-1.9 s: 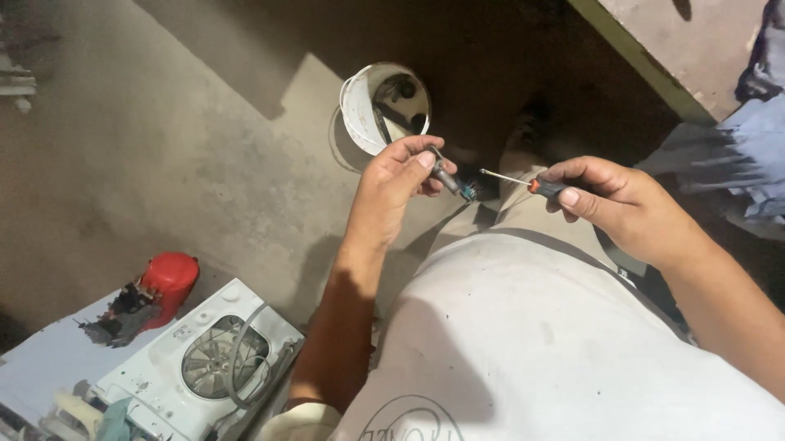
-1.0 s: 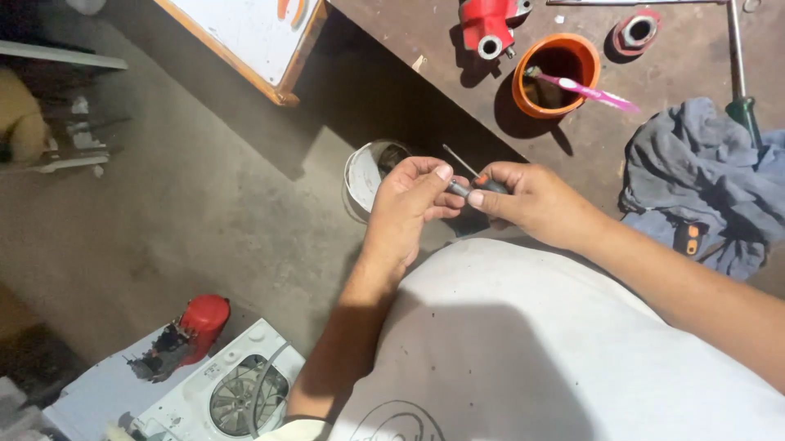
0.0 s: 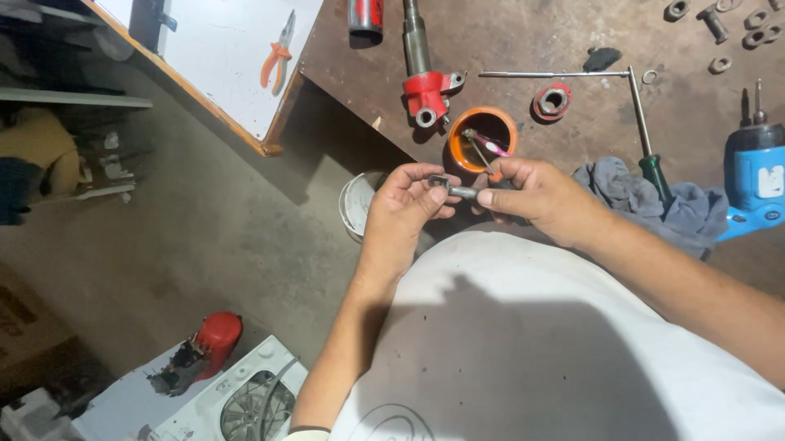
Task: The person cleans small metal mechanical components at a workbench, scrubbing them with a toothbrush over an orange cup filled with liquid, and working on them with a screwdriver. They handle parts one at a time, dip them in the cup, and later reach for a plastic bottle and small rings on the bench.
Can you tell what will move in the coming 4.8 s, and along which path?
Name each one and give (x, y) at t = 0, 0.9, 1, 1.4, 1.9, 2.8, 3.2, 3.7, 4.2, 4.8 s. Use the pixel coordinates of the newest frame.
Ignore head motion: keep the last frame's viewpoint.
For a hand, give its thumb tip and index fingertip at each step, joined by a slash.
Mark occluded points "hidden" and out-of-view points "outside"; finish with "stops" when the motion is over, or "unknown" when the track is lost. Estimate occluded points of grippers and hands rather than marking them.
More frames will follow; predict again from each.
small metal clevis pin part: (453, 189) (455, 155) (462, 146) (467, 152) (463, 142) stops
black and orange screwdriver: (493, 174) (527, 187) (535, 184) (580, 180) hidden hidden hidden hidden hidden hidden
pink toothbrush: (489, 145) (489, 145) (489, 145) (489, 145) (487, 156) (500, 156) (503, 154) (500, 147) (511, 160) (512, 163)
left hand: (442, 189)/(439, 169) (457, 166)/(456, 143) (467, 161)/(469, 136) (466, 162)/(475, 139) (466, 154)/(467, 131) (474, 162)/(484, 143) (472, 154)/(484, 140) (473, 156)/(485, 136) (471, 153)/(481, 136) (470, 156)/(480, 141)
right hand: (478, 200)/(483, 196) (555, 191)/(550, 165) (564, 187)/(562, 158) (588, 196)/(605, 164) (518, 156)/(527, 153) (555, 177)/(539, 161) (544, 174)/(541, 161) (532, 164)/(532, 159) (541, 182)/(537, 168) (547, 187)/(536, 171)

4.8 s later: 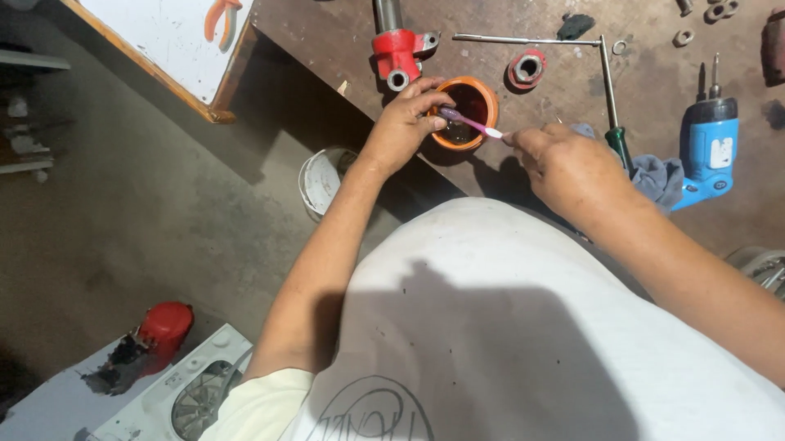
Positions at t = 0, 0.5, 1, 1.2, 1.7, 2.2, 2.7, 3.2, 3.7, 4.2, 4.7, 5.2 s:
small metal clevis pin part: (440, 114) (460, 130) (453, 134) (448, 134) (450, 137) (455, 138) (446, 124) (375, 150) (353, 233) (341, 318) (357, 351) (361, 350)
pink toothbrush: (488, 131) (492, 146) (513, 152) (484, 130) (506, 145) (484, 150) (510, 142) (466, 137) (385, 250) (387, 312) (395, 345) (400, 344)
left hand: (443, 125)/(454, 110) (468, 140)/(476, 120) (458, 149)/(458, 126) (456, 149)/(450, 128) (470, 156)/(441, 140) (469, 151)/(450, 133) (466, 137)/(435, 124) (358, 130)/(384, 125) (364, 242)/(358, 221) (353, 331)/(350, 311) (370, 373)/(372, 349) (376, 369)/(375, 345)
right hand: (521, 158)/(510, 141) (522, 164)/(517, 164) (535, 176)/(543, 174) (514, 160)/(508, 152) (537, 174)/(527, 153) (511, 179)/(508, 171) (540, 166)/(537, 157) (497, 155)/(497, 147) (419, 257)/(411, 243) (407, 314)/(415, 321) (403, 354)/(397, 346) (411, 350)/(408, 344)

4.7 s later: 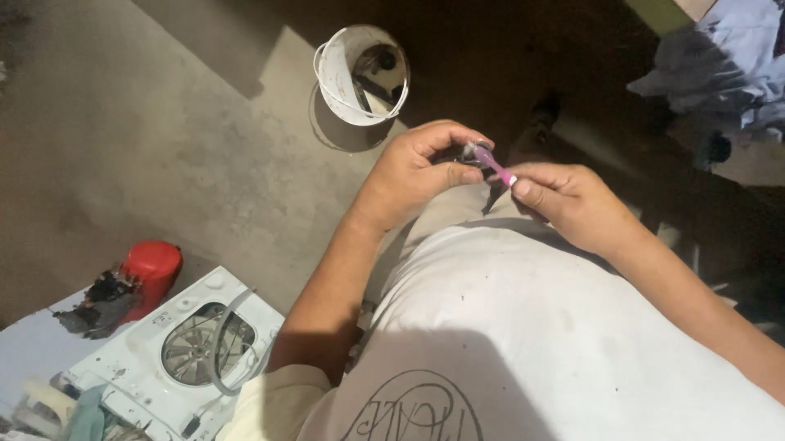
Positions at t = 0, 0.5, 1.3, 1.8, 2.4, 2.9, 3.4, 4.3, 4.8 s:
small metal clevis pin part: (466, 154) (472, 153) (455, 146) (458, 142) (453, 151) (462, 158) (464, 163) (472, 181) (464, 176)
pink toothbrush: (502, 173) (511, 166) (511, 156) (505, 161) (505, 160) (524, 162) (517, 166) (523, 184) (536, 177)
left hand: (489, 184)/(489, 150) (495, 181)/(493, 146) (472, 164)/(478, 136) (484, 159)/(481, 126) (471, 167)/(476, 136) (474, 174)/(484, 146) (479, 178)/(484, 153) (488, 194)/(493, 171) (478, 190)/(481, 166)
right hand: (509, 190)/(495, 187) (526, 178)/(513, 180) (530, 163)/(521, 158) (523, 166)/(511, 175) (523, 165)/(510, 166) (538, 165)/(525, 161) (539, 172)/(526, 166) (539, 187)/(528, 187) (559, 182)/(546, 176)

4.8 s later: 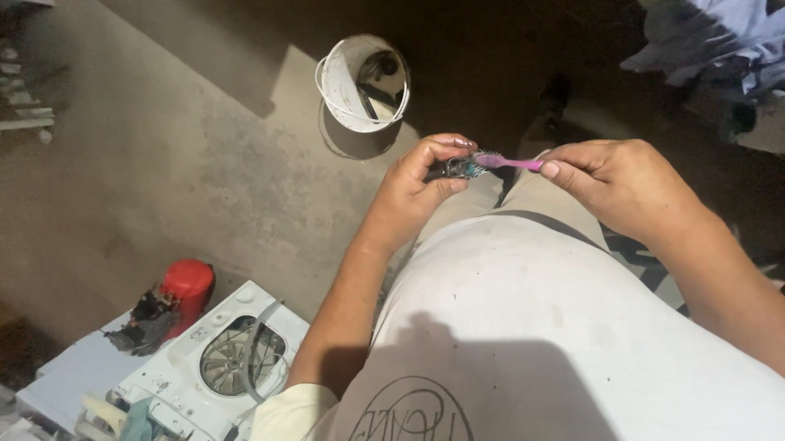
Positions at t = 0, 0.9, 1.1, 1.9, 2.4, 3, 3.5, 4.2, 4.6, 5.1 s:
small metal clevis pin part: (449, 169) (440, 161) (435, 136) outside outside outside outside (447, 129) (437, 133) (449, 138)
black and orange screwdriver: hidden hidden outside outside outside outside outside (520, 99) (508, 115) (517, 134)
pink toothbrush: (525, 164) (563, 104) outside outside outside outside outside hidden hidden hidden
left hand: (465, 182)/(465, 158) (455, 173)/(453, 148) (452, 144)/(445, 124) outside outside outside outside (461, 140)/(463, 119) (450, 147)/(454, 126) (459, 153)/(462, 128)
right hand: (547, 167)/(536, 163) (579, 126)/(572, 134) (725, 7)/outside outside outside outside outside (561, 136)/(549, 96) (549, 137)/(543, 110) (541, 159)/(535, 139)

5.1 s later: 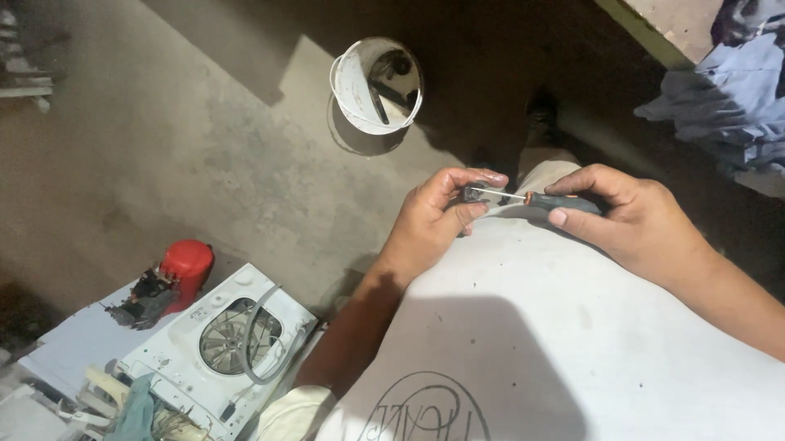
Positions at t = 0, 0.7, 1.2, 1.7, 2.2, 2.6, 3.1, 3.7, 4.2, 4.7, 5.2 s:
small metal clevis pin part: (473, 194) (475, 202) (482, 206) (491, 207) (492, 202) (491, 200) (493, 197) (495, 196) (493, 194) stops
black and orange screwdriver: (537, 200) (555, 201) (562, 203) (572, 208) (564, 203) (565, 201) (566, 198) (568, 200) (573, 198) stops
left hand: (481, 208)/(487, 187) (490, 216)/(496, 192) (499, 221)/(507, 198) (503, 221)/(510, 197) (497, 214)/(503, 189) (499, 213)/(504, 189) (500, 208)/(506, 185) (503, 207)/(507, 185) (503, 206)/(506, 184) (502, 208)/(511, 182) (502, 205)/(510, 178)
right hand: (556, 218)/(552, 197) (572, 215)/(566, 196) (575, 220)/(568, 200) (582, 224)/(575, 202) (576, 223)/(567, 202) (576, 219)/(569, 197) (576, 215)/(572, 194) (578, 219)/(572, 197) (582, 216)/(578, 194) stops

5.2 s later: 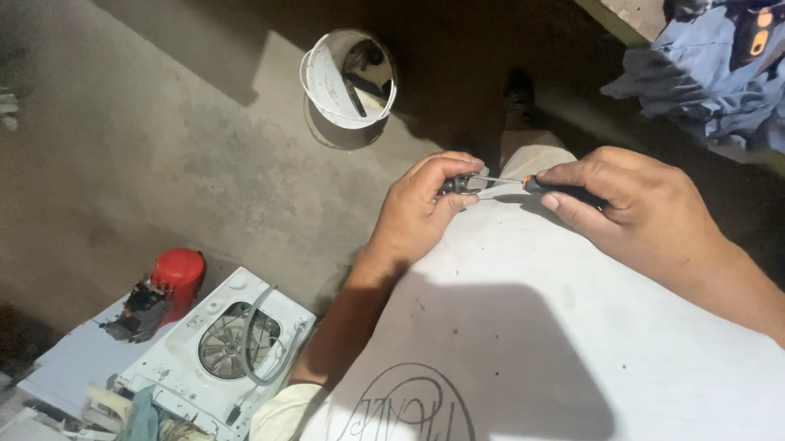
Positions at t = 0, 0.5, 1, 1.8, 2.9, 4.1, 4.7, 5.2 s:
small metal clevis pin part: (459, 184) (459, 177) (464, 166) (475, 160) (462, 124) stops
black and orange screwdriver: (535, 184) (532, 174) (542, 155) (569, 138) (535, 123) (546, 123) (544, 122) (624, 36)
left hand: (470, 198)/(475, 170) (470, 191)/(474, 164) (474, 179)/(481, 152) (487, 170)/(490, 138) (455, 126)/(462, 113) (467, 138)/(462, 112) (447, 119)/(459, 100) (444, 98)/(464, 92)
right hand: (549, 204)/(542, 181) (549, 191)/(539, 172) (563, 166)/(552, 146) (588, 155)/(575, 129) (541, 147)/(542, 113) (565, 134)/(559, 117) (561, 135)/(553, 117) (652, 48)/(643, 27)

